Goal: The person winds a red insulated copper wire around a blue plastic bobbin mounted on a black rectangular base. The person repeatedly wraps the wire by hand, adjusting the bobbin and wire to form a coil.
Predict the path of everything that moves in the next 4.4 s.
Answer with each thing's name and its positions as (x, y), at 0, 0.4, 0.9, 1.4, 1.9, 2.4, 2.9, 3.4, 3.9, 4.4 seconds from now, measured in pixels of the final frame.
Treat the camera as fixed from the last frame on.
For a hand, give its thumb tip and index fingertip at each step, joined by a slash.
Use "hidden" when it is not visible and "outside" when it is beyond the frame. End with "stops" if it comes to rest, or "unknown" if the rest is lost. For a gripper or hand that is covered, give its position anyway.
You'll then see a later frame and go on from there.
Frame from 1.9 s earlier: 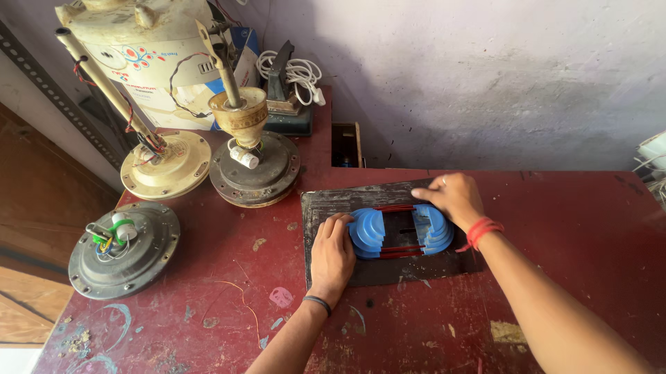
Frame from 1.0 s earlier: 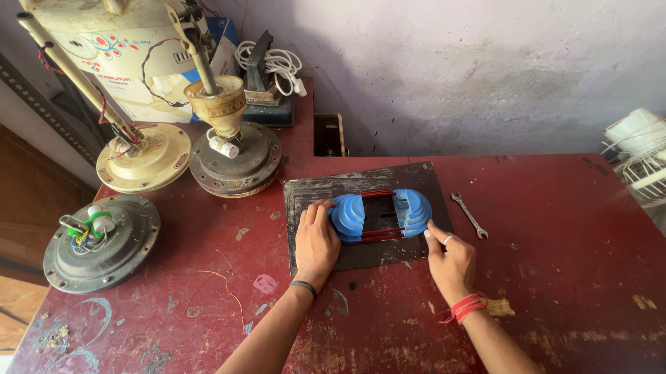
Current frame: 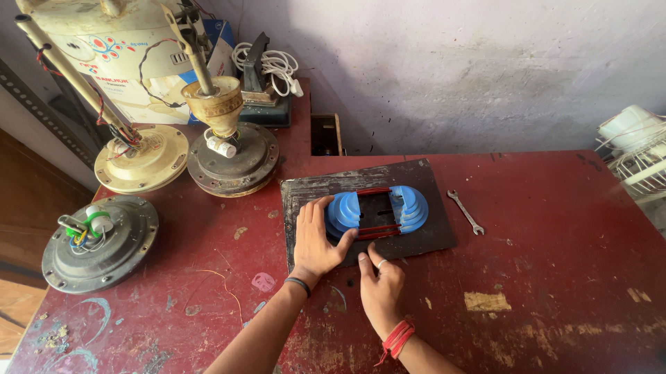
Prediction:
left hand: (354, 232)/(331, 198) (372, 251)/(332, 193) (354, 254)/(338, 190) (338, 247)/(336, 193) (343, 248)/(346, 246) (341, 253)/(340, 248) (340, 234)/(340, 240) (332, 225)/(336, 238) (330, 221)/(334, 229) (328, 218)/(328, 228)
right hand: (363, 256)/(371, 244) (336, 280)/(345, 263) (332, 286)/(343, 270) (343, 305)/(346, 285) (355, 304)/(351, 291) (384, 284)/(388, 294) (427, 229)/(418, 229) (396, 157)/(402, 153) (401, 177)/(407, 180) (399, 178)/(404, 179)

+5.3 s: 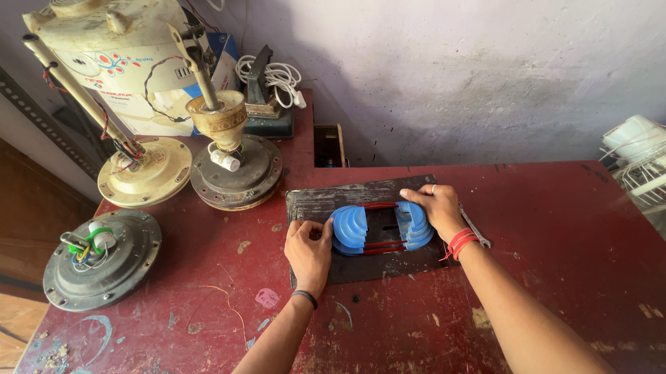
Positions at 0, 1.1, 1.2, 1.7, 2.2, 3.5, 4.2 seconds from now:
left hand: (331, 221)/(322, 232) (373, 247)/(342, 199) (370, 245)/(344, 200) (372, 245)/(347, 201) (371, 245)/(344, 203) (380, 261)/(339, 207) (379, 275)/(337, 199)
right hand: (404, 192)/(410, 204) (434, 204)/(435, 215) (437, 206)/(438, 208) (441, 212)/(443, 209) (436, 229)/(434, 222) (376, 279)/(385, 264) (339, 301)/(348, 281)

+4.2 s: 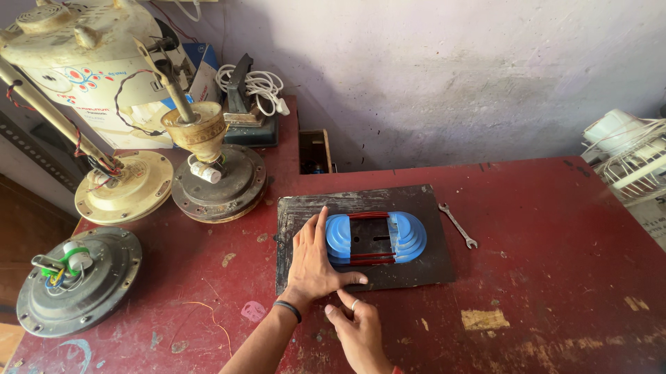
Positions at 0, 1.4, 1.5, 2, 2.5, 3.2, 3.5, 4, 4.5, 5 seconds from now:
left hand: (366, 282)/(321, 207) (336, 271)/(343, 268) (336, 269)/(341, 267) (339, 272)/(333, 275) (339, 268)/(328, 271) (321, 244)/(325, 253) (318, 238)/(325, 250) (314, 233)/(316, 240) (319, 228)/(312, 241) (320, 224)/(312, 237)
right hand: (329, 309)/(337, 288) (364, 303)/(357, 296) (370, 298)/(362, 291) (383, 329)/(388, 350) (421, 244)/(411, 256) (381, 199)/(383, 194) (376, 190)/(379, 186) (378, 199)/(383, 197) (385, 202)/(394, 204) (397, 206)/(403, 209)

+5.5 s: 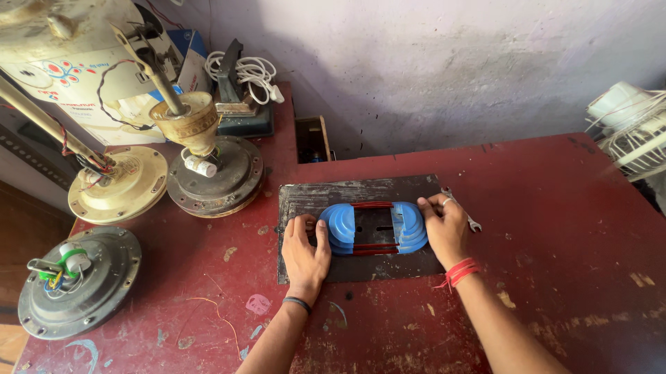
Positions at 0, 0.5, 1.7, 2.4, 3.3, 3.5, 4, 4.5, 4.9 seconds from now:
left hand: (320, 221)/(314, 221) (330, 198)/(324, 193) (372, 203)/(372, 210) (363, 198)/(367, 208) (373, 203)/(373, 202) (373, 205)/(374, 201) (375, 208)/(380, 199) (359, 183)/(357, 184) (317, 217)/(321, 210)

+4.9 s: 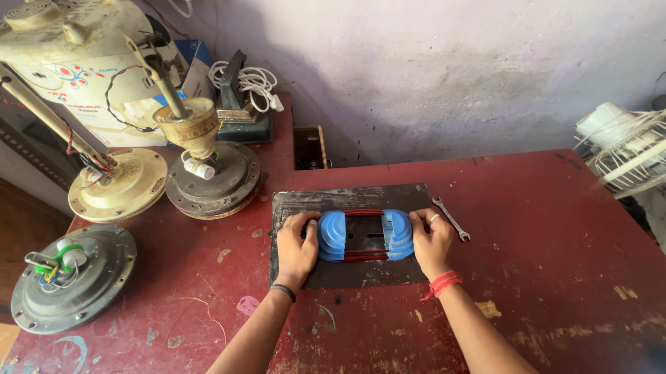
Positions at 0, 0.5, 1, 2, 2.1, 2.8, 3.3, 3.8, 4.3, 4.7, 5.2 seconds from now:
left hand: (311, 220)/(315, 214) (315, 227)/(321, 213) (315, 228)/(322, 213) (361, 274)/(323, 207) (362, 275)/(322, 208) (348, 260)/(327, 211) (336, 260)/(331, 214) (318, 249)/(316, 215) (311, 234)/(312, 212) (310, 228)/(308, 214) (308, 228)/(311, 223)
right hand: (413, 214)/(411, 218) (421, 235)/(411, 221) (414, 251)/(415, 241) (365, 277)/(377, 261) (362, 279)/(375, 263) (325, 292)/(324, 281) (394, 292)/(379, 290) (377, 250)/(364, 254) (363, 212)/(364, 205) (366, 188)/(376, 186) (382, 207)/(391, 206)

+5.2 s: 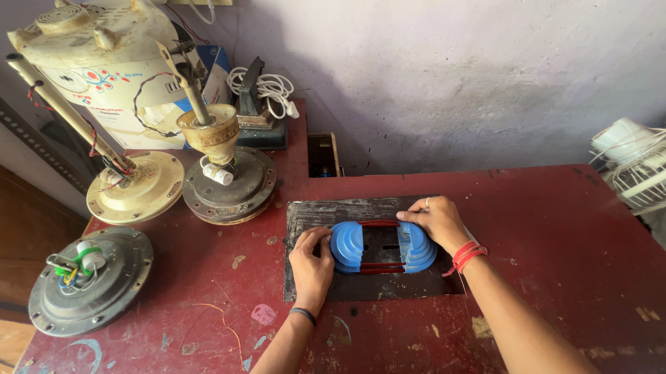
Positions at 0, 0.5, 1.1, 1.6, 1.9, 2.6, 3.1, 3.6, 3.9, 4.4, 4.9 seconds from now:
left hand: (327, 236)/(329, 231) (324, 238)/(330, 232) (370, 270)/(348, 217) (372, 268)/(348, 219) (371, 268)/(346, 219) (391, 287)/(346, 220) (356, 272)/(350, 225) (331, 259)/(336, 226) (331, 250)/(330, 219) (328, 242)/(328, 226) (330, 253)/(333, 223)
right hand: (399, 216)/(408, 214) (420, 222)/(426, 225) (437, 238)/(436, 232) (435, 264)/(439, 257) (421, 282)/(422, 273) (357, 310)/(362, 290) (365, 315)/(358, 313) (392, 291)/(381, 306) (398, 227)/(399, 221) (385, 191)/(398, 190) (423, 218)/(430, 220)

